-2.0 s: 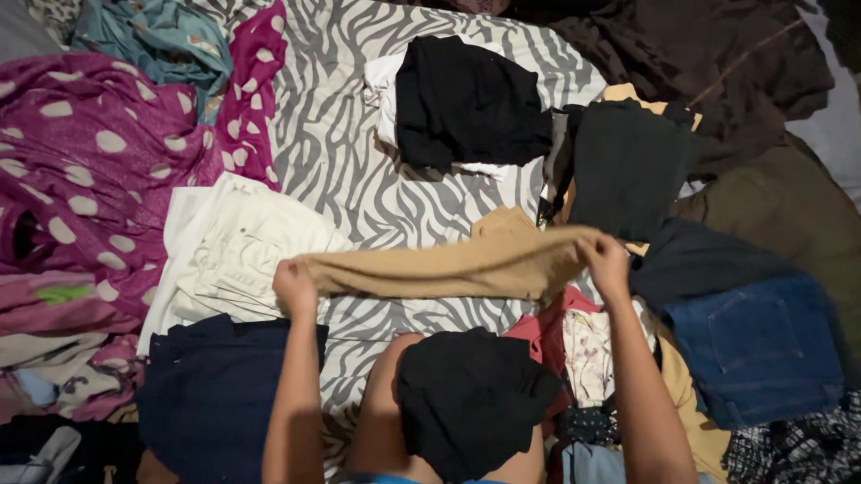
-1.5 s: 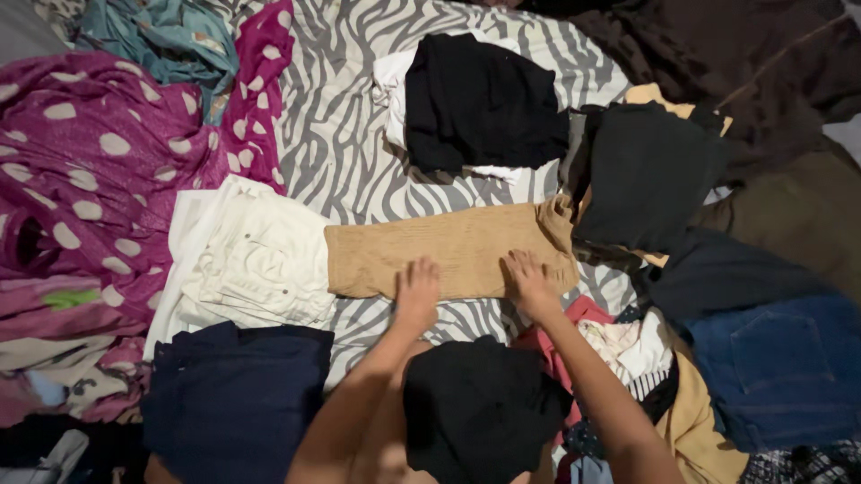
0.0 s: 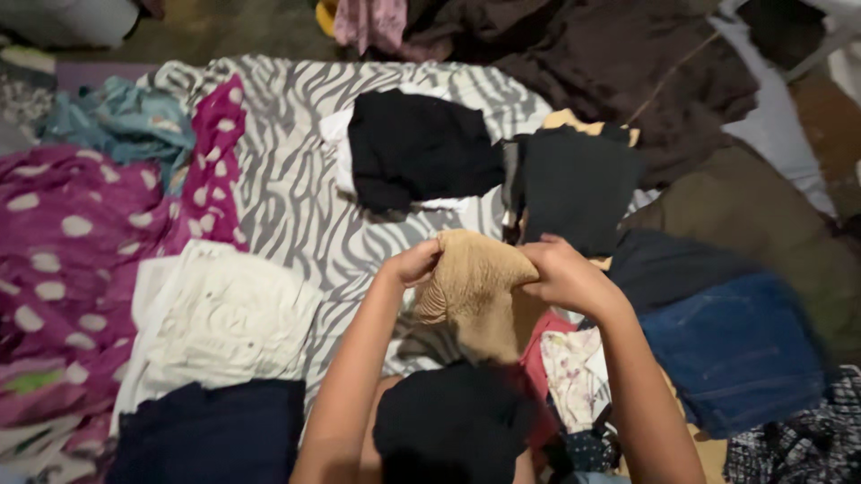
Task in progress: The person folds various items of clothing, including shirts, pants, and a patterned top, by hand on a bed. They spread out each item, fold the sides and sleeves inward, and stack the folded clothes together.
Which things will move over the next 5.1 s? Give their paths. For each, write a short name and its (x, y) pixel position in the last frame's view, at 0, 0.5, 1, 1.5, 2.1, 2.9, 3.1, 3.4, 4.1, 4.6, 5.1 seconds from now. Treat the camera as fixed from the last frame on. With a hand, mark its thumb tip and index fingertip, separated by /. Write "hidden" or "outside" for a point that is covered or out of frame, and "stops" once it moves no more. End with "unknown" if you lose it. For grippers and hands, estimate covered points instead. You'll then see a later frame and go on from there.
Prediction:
tan ribbed garment: (478, 285) (637, 120) (588, 170) (584, 179) stops
black-and-white patterned garment: (800, 437) (800, 437) (800, 437) (800, 437) (800, 437) (800, 437) (800, 437) (800, 437) (819, 412) (626, 426) (474, 345)
left hand: (452, 242)/(472, 245) (548, 149)/(578, 130) (530, 242)/(541, 222) (494, 348)/(494, 337) (473, 406)/(451, 401) (426, 404)/(406, 412) (429, 384)/(410, 392) (454, 460)/(435, 464) outside (567, 446)/(566, 415) (342, 434)/(354, 433)
right hand: (525, 291)/(507, 257) (659, 169)/(659, 150) (579, 263)/(582, 238) (586, 342)/(614, 321) (532, 390)/(568, 362) (532, 378)/(561, 361) (544, 367)/(565, 357) (541, 374)/(568, 360) (802, 455)/(812, 463) outside outside

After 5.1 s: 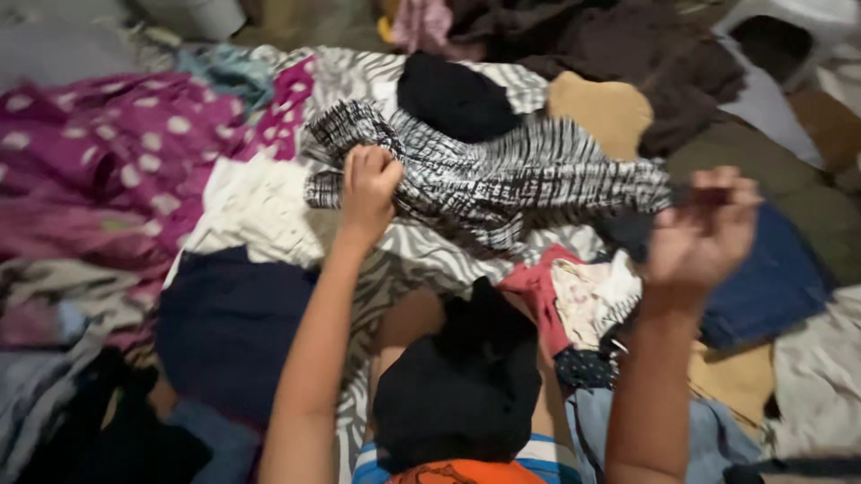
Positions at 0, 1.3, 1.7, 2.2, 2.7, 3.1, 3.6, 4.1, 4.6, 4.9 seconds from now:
black-and-white patterned garment: (484, 175) (403, 244) (407, 232) (407, 241) (408, 230) (426, 219) (429, 229) (432, 215) (401, 202) (384, 232)
left hand: (383, 184)/(394, 171) (293, 236)/(291, 227) (324, 236)/(317, 224) (443, 277)/(440, 262) (457, 289)/(451, 260) (482, 284)/(471, 249) (414, 260)/(414, 250) (373, 250)/(376, 239) (361, 248)/(368, 239) (367, 301)/(378, 285)
right hand: (750, 195)/(737, 190) (511, 194)/(512, 198) (485, 232)/(473, 214) (532, 236)/(525, 235) (511, 266)/(512, 271) (579, 214)/(586, 197) (506, 276)/(498, 269) (551, 206)/(566, 174) (395, 148)/(379, 100) (454, 262)/(447, 260)

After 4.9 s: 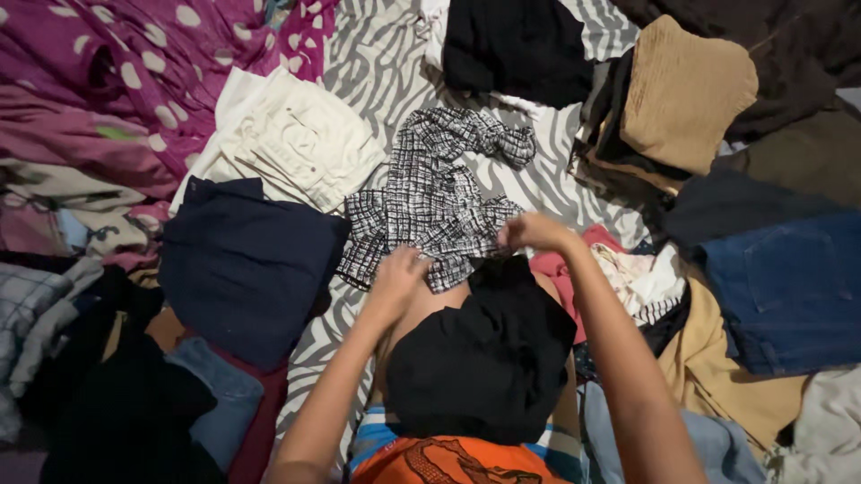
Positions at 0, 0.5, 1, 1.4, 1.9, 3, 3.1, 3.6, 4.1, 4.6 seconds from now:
black-and-white patterned garment: (437, 202) (449, 190) (462, 237) (525, 224) (507, 232) (517, 233) (526, 241) (528, 226) (565, 190) (610, 258)
left hand: (408, 276)/(423, 262) (487, 238)/(484, 221) (410, 202)/(402, 179) (358, 208)/(353, 177) (362, 168)/(353, 166) (520, 268)/(531, 229) (518, 269)/(531, 231) (524, 267)/(517, 238) (538, 217)/(536, 202) (540, 231)/(543, 223)
right hand: (507, 245)/(498, 240) (480, 248)/(489, 222) (577, 229)/(568, 204) (793, 210)/(825, 207) (675, 208)/(659, 220) (549, 264)/(543, 229) (550, 269)/(548, 234) (570, 248)/(568, 219) (639, 204)/(649, 163) (735, 244)/(710, 227)

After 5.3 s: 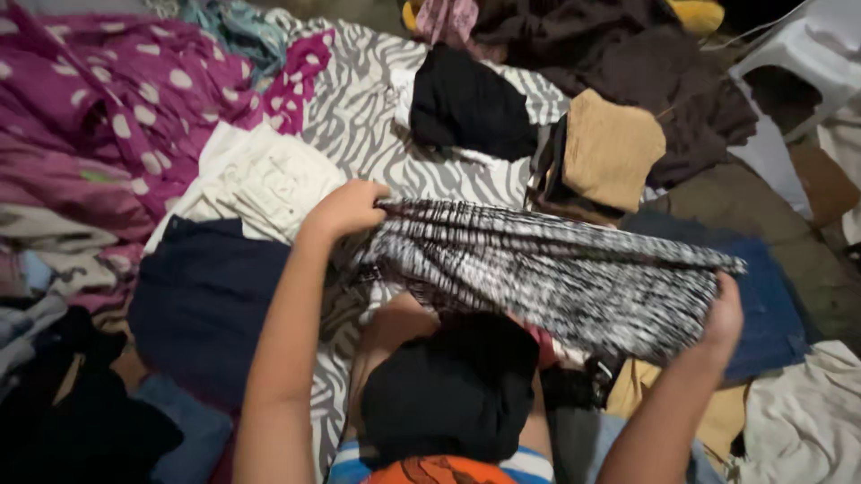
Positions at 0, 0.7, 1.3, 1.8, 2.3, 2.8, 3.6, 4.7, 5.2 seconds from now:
black-and-white patterned garment: (545, 269) (562, 268) (571, 306) (473, 287) (442, 268) (485, 270) (474, 258) (419, 248) (417, 242)
left hand: (370, 213)/(381, 197) (493, 308)/(504, 270) (495, 318)/(506, 315) (469, 302)/(472, 293) (487, 316)/(490, 293) (406, 251)/(406, 252) (363, 262)/(362, 256) (366, 266)/(347, 270) (362, 253)/(338, 277)
right hand: (721, 269)/(700, 261) (720, 239)/(697, 228) (773, 325)/(766, 312) (567, 315)/(572, 283) (507, 308)/(512, 287) (554, 304)/(553, 276) (590, 308)/(580, 287) (408, 257)/(407, 244) (421, 267)/(419, 259)

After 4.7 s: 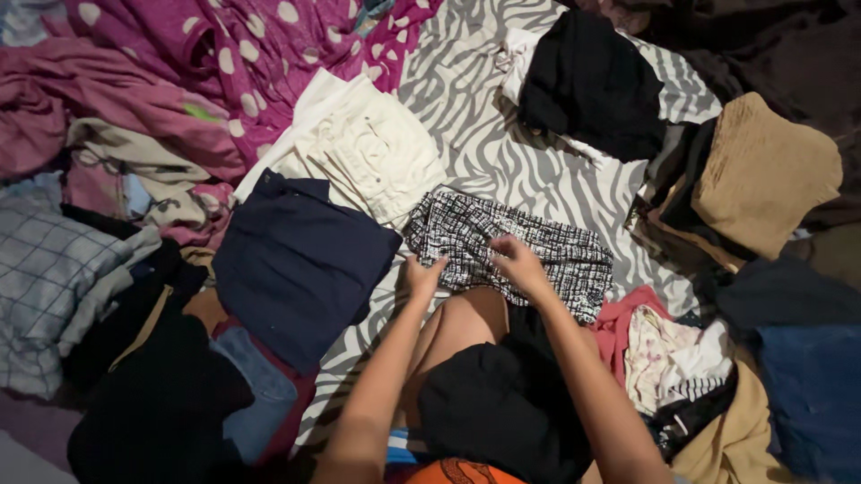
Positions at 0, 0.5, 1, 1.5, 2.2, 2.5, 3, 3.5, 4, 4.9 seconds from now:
black-and-white patterned garment: (504, 249) (503, 239) (510, 246) (592, 216) (558, 254) (537, 254) (531, 245) (492, 247) (193, 277) outside
left hand: (442, 252)/(422, 251) (440, 236)/(410, 254) (448, 214)/(451, 208) (553, 194)/(579, 166) (503, 260)/(539, 232) (505, 270)/(517, 249) (514, 244)/(478, 232) (448, 243)/(464, 236) (123, 342)/(137, 289) outside
right hand: (493, 258)/(494, 243) (504, 271)/(503, 262) (520, 292)/(519, 282) (620, 234)/(635, 196) (602, 284)/(595, 268) (571, 295)/(561, 281) (551, 268)/(562, 265) (535, 253)/(531, 240) (279, 255)/(272, 241) (123, 263)/(94, 236)

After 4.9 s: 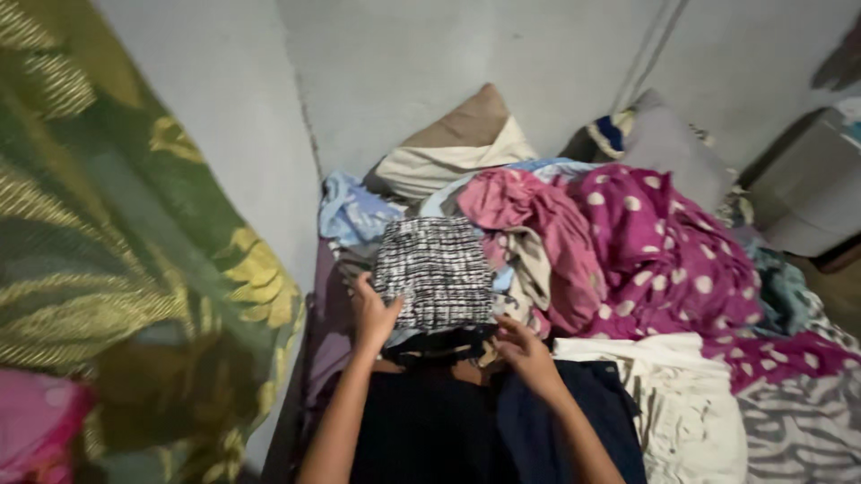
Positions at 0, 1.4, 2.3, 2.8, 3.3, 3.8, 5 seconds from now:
left hand: (401, 298)/(370, 278) outside outside outside outside outside outside
right hand: (502, 347)/(501, 320) outside outside outside outside outside outside

